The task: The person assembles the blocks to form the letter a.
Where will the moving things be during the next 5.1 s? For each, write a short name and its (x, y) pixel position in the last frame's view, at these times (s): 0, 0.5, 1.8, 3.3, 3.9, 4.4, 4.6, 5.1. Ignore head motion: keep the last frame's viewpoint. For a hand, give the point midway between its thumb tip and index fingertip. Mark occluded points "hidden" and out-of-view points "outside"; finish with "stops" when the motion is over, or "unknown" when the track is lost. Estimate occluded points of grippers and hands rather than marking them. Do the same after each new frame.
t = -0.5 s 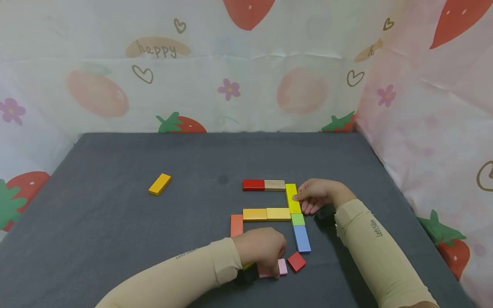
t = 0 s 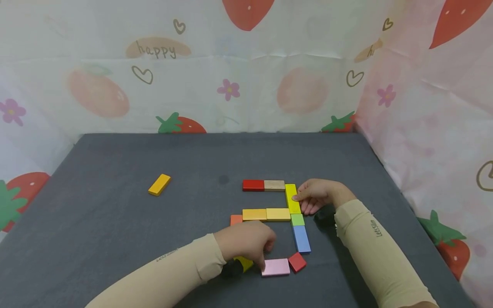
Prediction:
orange-yellow rectangular block: (159, 185) (159, 185) (159, 185) (186, 185) (271, 202) (314, 244) (322, 256) (325, 264)
left hand: (262, 255) (242, 251) (216, 203) (188, 177) (262, 195) (298, 232) (306, 243) (309, 253)

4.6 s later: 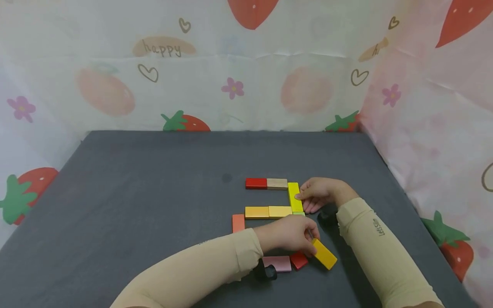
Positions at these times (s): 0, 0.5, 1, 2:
orange-yellow rectangular block: (324, 254) (327, 263) stops
left hand: (309, 241) (311, 251) (310, 252) (293, 225)

